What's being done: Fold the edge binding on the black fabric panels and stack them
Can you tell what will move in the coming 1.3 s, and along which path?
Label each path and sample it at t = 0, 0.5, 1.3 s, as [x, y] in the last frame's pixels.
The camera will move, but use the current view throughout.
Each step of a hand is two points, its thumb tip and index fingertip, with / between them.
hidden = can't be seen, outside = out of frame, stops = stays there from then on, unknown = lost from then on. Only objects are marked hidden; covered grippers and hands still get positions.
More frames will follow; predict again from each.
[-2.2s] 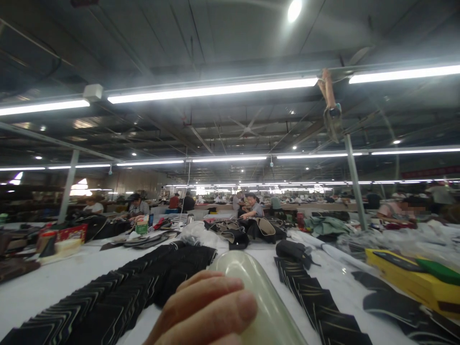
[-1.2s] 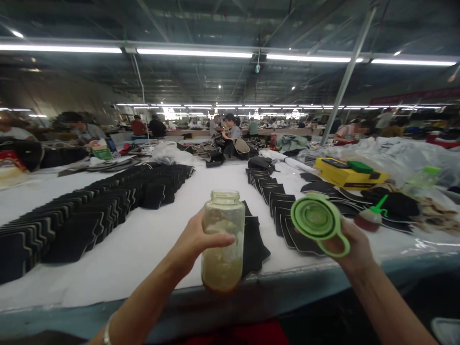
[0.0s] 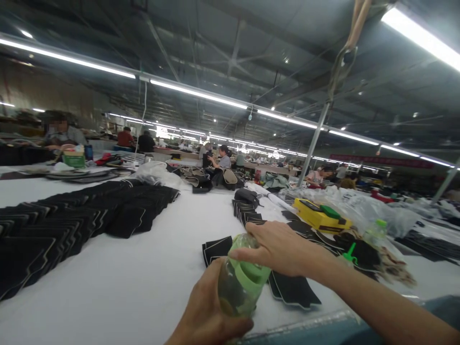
green bottle lid with loop: [249, 259] [234, 252] [233, 256]
right hand: [230, 249]/[253, 246] [245, 273]/[225, 229] [233, 280]/[222, 234]

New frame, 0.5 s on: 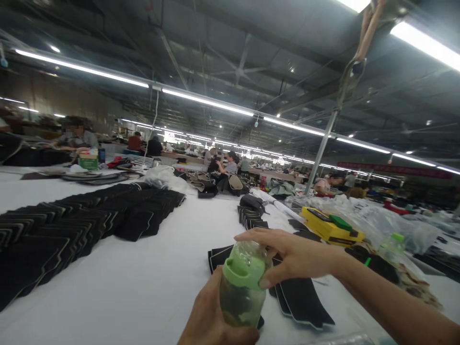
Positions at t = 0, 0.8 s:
clear plastic drinking bottle: [242, 295] [243, 306]
left hand: [255, 331]/[247, 282] outside/[257, 296]
right hand: [259, 287]/[236, 238] [247, 293]/[233, 243]

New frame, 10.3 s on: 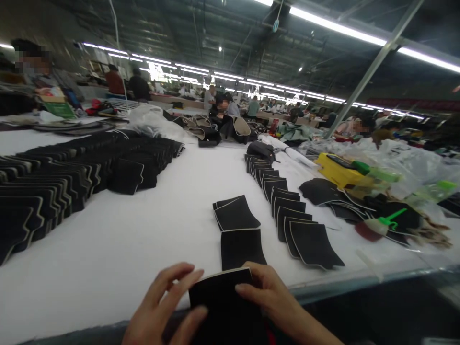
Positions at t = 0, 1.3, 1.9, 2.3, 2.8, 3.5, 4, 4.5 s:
black fabric panel: [224, 307] outside outside outside outside outside outside outside
left hand: [201, 300]/[203, 272] outside outside outside outside outside outside outside
right hand: [236, 289]/[242, 290] outside outside outside outside outside outside outside

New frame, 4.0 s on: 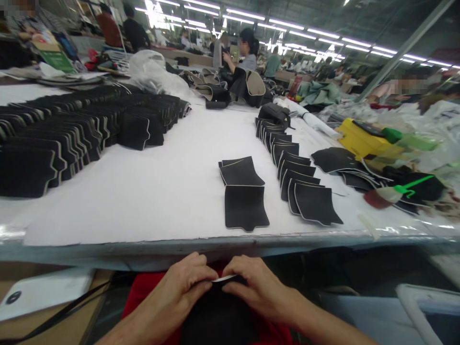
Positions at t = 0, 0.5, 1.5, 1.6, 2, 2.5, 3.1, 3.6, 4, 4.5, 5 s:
black fabric panel: [218, 313] [223, 314] [182, 235] [178, 227] [161, 196] stops
black fabric panel: [245, 207] [245, 207] [245, 207] [245, 208] [237, 223] [224, 289] [214, 302] [213, 309] [213, 312] [221, 310] [219, 313]
left hand: [213, 279]/[219, 295] [223, 278]/[220, 295] unknown
right hand: [224, 289]/[223, 284] [229, 286]/[228, 290] [242, 207]/[240, 203] [256, 195]/[260, 185] [255, 204]/[264, 211] [242, 265]/[245, 271] [230, 280]/[223, 275] [220, 279]/[224, 280] [219, 296]/[224, 293] [231, 285]/[229, 289] [228, 281]/[228, 284]

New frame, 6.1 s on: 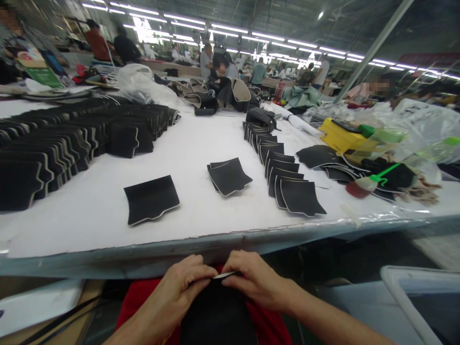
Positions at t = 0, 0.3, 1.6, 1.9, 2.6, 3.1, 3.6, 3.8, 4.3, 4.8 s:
black fabric panel: [217, 310] [216, 314] hidden [136, 182] [143, 191] [153, 199] stops
black fabric panel: [231, 176] [231, 176] [231, 176] [228, 176] [251, 156] [205, 238] [206, 287] stops
right hand: [223, 283]/[222, 283] [215, 283]/[221, 287] [228, 199]/[224, 183] [238, 193]/[230, 180] [262, 165]/[259, 161] [228, 254]/[214, 248] [217, 263]/[210, 258] [214, 263]/[210, 259] [210, 262]/[207, 259] [209, 263]/[207, 258]

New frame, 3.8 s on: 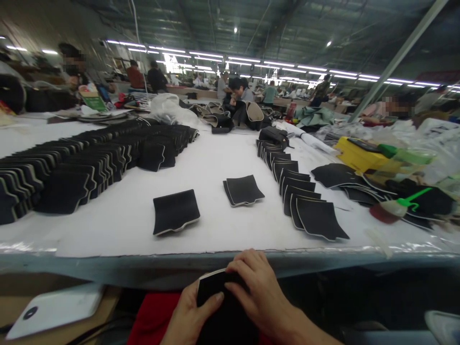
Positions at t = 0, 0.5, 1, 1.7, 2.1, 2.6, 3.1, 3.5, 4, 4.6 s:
black fabric panel: [224, 309] [223, 309] [223, 309] [227, 315] [225, 319] [219, 326] [206, 325] [217, 329] [216, 334] [219, 335]
left hand: [226, 292]/[228, 275] [224, 291]/[226, 275] [222, 290]/[224, 275] [223, 294]/[227, 287] [220, 286]/[225, 290] [212, 285]/[209, 298] [199, 285]/[203, 291] [210, 292]/[209, 303] [205, 292]/[208, 309] [215, 292]/[218, 305]
right hand: [231, 282]/[227, 277] [227, 280]/[225, 276] [225, 282]/[224, 276] [224, 288]/[227, 283] [226, 288]/[228, 287] [218, 292]/[222, 288] [213, 324]/[223, 327] [223, 293]/[218, 294] stops

